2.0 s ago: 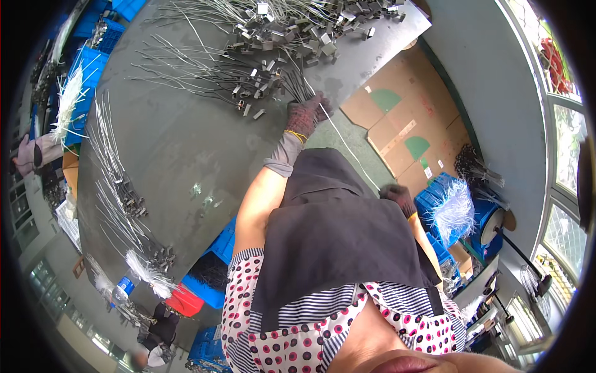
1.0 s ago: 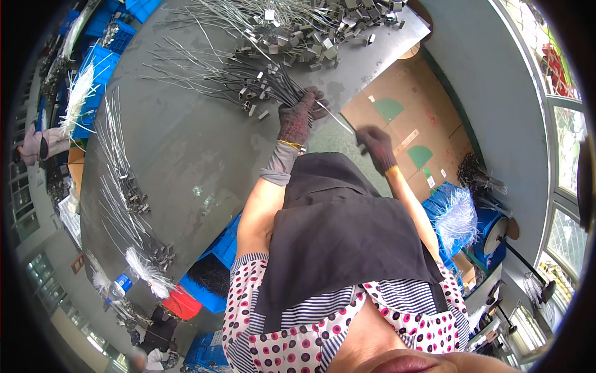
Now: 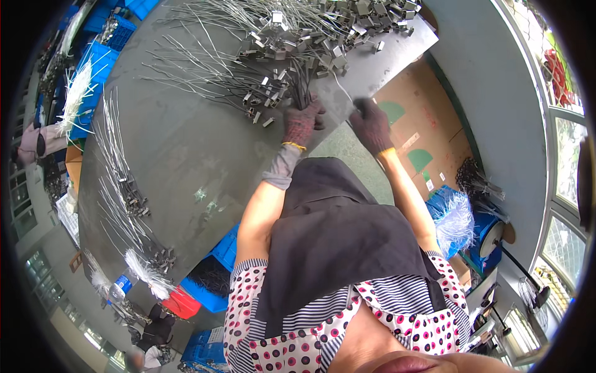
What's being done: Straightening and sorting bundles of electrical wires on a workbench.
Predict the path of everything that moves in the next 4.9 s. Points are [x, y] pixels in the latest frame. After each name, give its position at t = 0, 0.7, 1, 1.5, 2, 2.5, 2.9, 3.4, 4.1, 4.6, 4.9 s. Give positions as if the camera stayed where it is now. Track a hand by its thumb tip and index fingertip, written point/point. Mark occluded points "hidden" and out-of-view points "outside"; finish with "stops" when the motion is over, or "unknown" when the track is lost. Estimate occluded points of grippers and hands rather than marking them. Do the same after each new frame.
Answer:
bunch of short black sleeves: [302, 91] [298, 93] [287, 107] [222, 145] [208, 141] [219, 138] [188, 132] [204, 121] [219, 115] [180, 176] [172, 208]
bundle of black-sleeved wires with metal ends: [223, 80] [223, 80] [223, 80] [223, 80] [223, 80] [223, 80] [223, 80] [223, 80] [225, 84] [174, 152] [158, 182]
white wire with metal end: [333, 75] [365, 155] [352, 156] [323, 161] [295, 154] [223, 124] [192, 117] [206, 106] hidden hidden hidden
left hand: [319, 99]/[318, 100] [319, 88]/[322, 85] [310, 104]/[312, 101] [229, 129]/[233, 121] [216, 128]/[219, 123] [236, 128]/[244, 122] [202, 122]/[211, 111] [222, 116]/[229, 113] [233, 119]/[233, 126] [181, 177]/[190, 182] [170, 204]/[173, 213]
right hand: [353, 113]/[357, 103] [396, 223]/[399, 228] [394, 211]/[398, 216] [387, 198]/[394, 203] [374, 194]/[383, 198] [271, 136]/[277, 148] [236, 120]/[244, 133] [233, 102]/[228, 129] [251, 90]/[265, 80] [192, 182]/[193, 165] [185, 186]/[179, 178]

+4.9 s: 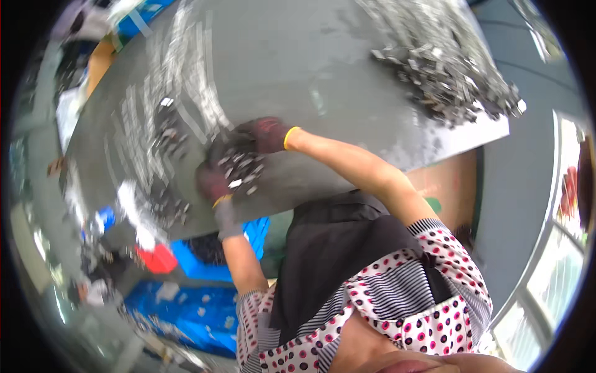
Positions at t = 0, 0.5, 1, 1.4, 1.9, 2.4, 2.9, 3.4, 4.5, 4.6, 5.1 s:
bunch of short black sleeves: [214, 157] [275, 128] [337, 181] [340, 166] [360, 125] [374, 124] [347, 112] [358, 118] [375, 121] [376, 121] [380, 127]
white wire with metal end: hidden hidden hidden [385, 46] [389, 70] [393, 166] [387, 177] [345, 77] [322, 45] stops
white wire with metal end: hidden hidden [356, 48] [356, 48] [356, 48] [356, 48] [356, 48] [356, 48] [397, 136] [399, 164] [418, 197]
left hand: [216, 152]/[212, 162] [292, 133]/[302, 130] [349, 201]/[352, 199] [359, 174]/[358, 180] [375, 135]/[374, 138] [393, 131]/[396, 130] [369, 109]/[371, 108] [382, 125]/[382, 124] [392, 123]/[396, 124] [392, 120]/[396, 120] [400, 126]/[399, 125]
right hand: [254, 143]/[247, 130] [374, 63]/[372, 57] [408, 85]/[408, 82] [410, 111]/[413, 110] [414, 138]/[410, 131] [404, 241]/[401, 245] [402, 239]/[402, 242] [399, 139]/[395, 131] [405, 216]/[402, 211] [407, 235]/[404, 234] [411, 249]/[408, 246]

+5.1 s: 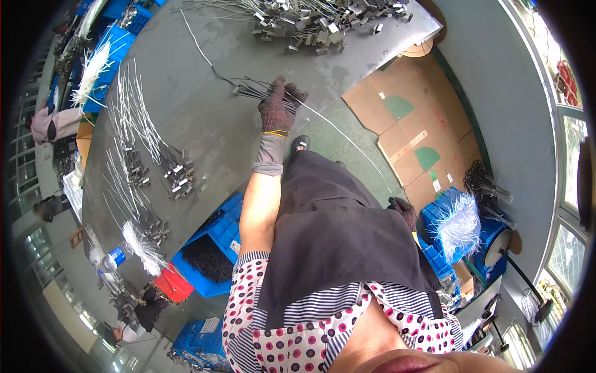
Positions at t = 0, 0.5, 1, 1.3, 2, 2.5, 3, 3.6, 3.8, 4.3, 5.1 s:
bunch of short black sleeves: [263, 92] [235, 88] [234, 84] [216, 85] [256, 91] [269, 76] [248, 112] [262, 107] [284, 83] [259, 66] [283, 74]
white wire with metal end: [346, 137] [309, 126] [273, 93] [290, 111] [266, 81] [235, 61] [203, 56] stops
white wire with metal end: hidden hidden hidden hidden hidden hidden hidden [299, 40] [314, 76] [326, 113] [253, 44]
left hand: [280, 81]/[283, 81] [248, 75]/[252, 75] [252, 75]/[257, 73] [227, 72]/[231, 71] [273, 78]/[278, 79] [288, 77]/[293, 82] [259, 113]/[269, 118] [280, 109]/[287, 111] [299, 86]/[307, 85] [276, 59]/[280, 57] [299, 74]/[305, 74]
right hand: [393, 202]/[391, 202] [383, 193]/[383, 190] [360, 158]/[359, 157] [375, 175]/[376, 174] [337, 146]/[338, 144] [295, 56]/[295, 74] [281, 27]/[280, 35] [327, 91]/[327, 89] [351, 143]/[350, 147] [373, 200]/[372, 199] [317, 74]/[323, 76]

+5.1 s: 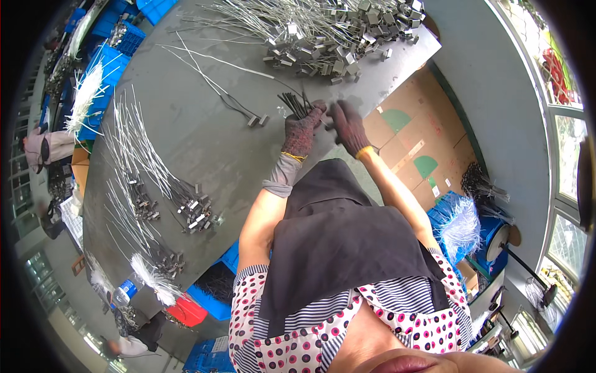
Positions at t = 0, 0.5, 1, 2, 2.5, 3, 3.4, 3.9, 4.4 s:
bunch of short black sleeves: [299, 106] [266, 95] [261, 96] [275, 104] [304, 105] [268, 102] [239, 110] [232, 113] [234, 117]
white wire with metal end: [275, 79] [233, 55] [241, 72] [207, 92] stops
white wire with metal end: hidden hidden hidden [312, 68] [342, 145] [346, 155] [324, 147] [300, 134] [311, 149]
left hand: [316, 106]/[320, 106] [284, 91]/[291, 89] [282, 99]/[288, 96] [295, 103]/[297, 107] [322, 107]/[326, 104] [286, 94]/[286, 93] [255, 99]/[257, 98] [248, 100]/[250, 99] [249, 105]/[254, 103]
right hand: [334, 107]/[336, 106] [292, 71]/[291, 81] [293, 83]/[292, 105] [346, 97]/[348, 89] [385, 214]/[387, 220] [393, 214]/[396, 220] [387, 196]/[393, 203] [373, 187]/[381, 193] [382, 196]/[387, 202]

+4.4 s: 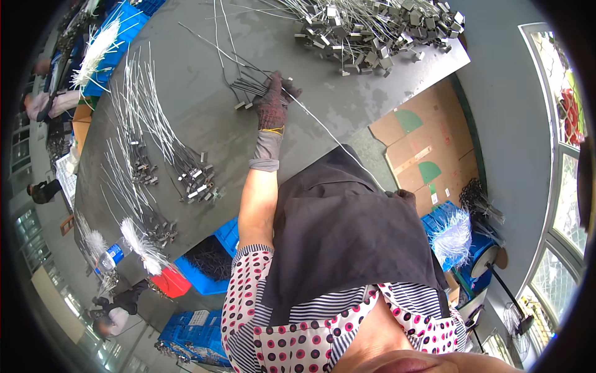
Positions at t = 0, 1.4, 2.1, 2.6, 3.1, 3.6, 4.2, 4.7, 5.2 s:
bunch of short black sleeves: [257, 86] [250, 86] [337, 94] [332, 89] [304, 76] [330, 100] [288, 77] [342, 81] [309, 69]
white wire with metal end: [331, 133] [239, 59] stops
white wire with metal end: hidden hidden [365, 79] [361, 136] [366, 142] [322, 58] [255, 49] [249, 49] [249, 49]
white wire with metal end: hidden hidden hidden hidden hidden hidden hidden [363, 108] [369, 142]
left hand: [276, 77]/[281, 76] [268, 88]/[272, 96] [356, 101]/[360, 101] [352, 95]/[357, 90] [324, 73]/[328, 70] [356, 110]/[359, 105] [295, 85]/[287, 92] [358, 91]/[359, 91] [329, 66]/[333, 68]
right hand: [388, 194]/[392, 200] [332, 61]/[346, 57] [392, 147]/[391, 141] [388, 219]/[387, 221] [394, 214]/[395, 221] [380, 124]/[369, 129] [340, 68]/[349, 74] [380, 172]/[376, 172] [391, 219]/[389, 221]

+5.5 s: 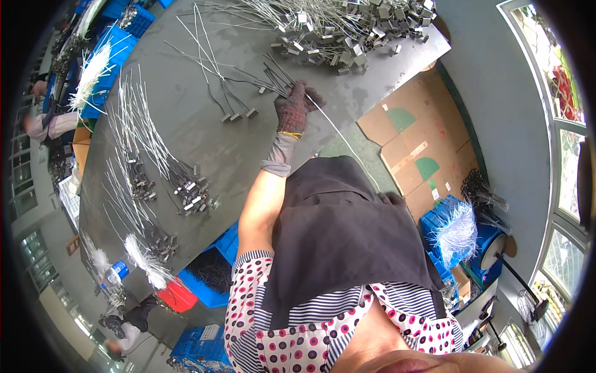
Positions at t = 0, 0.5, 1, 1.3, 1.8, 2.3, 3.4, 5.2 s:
bunch of short black sleeves: [282, 83] [297, 87] [266, 86] [310, 86] [306, 79] [306, 92] [262, 92] [294, 103]
white wire with metal end: [337, 131] [269, 45] [240, 60] [235, 60] stops
white wire with metal end: hidden hidden hidden [336, 60] [364, 143] [331, 105] [230, 64] [234, 66]
left hand: [303, 84]/[308, 83] [316, 90]/[321, 91] [273, 88]/[267, 88] [326, 92]/[326, 98] [332, 76]/[336, 78] [323, 93]/[330, 94] [273, 94]/[271, 99] [315, 101]/[319, 100]
right hand: [382, 195]/[382, 198] [315, 72]/[315, 79] [312, 68]/[324, 69] [350, 110]/[359, 107] [390, 217]/[387, 216] [386, 178]/[381, 181] [304, 68]/[308, 58] [351, 126]/[346, 137]

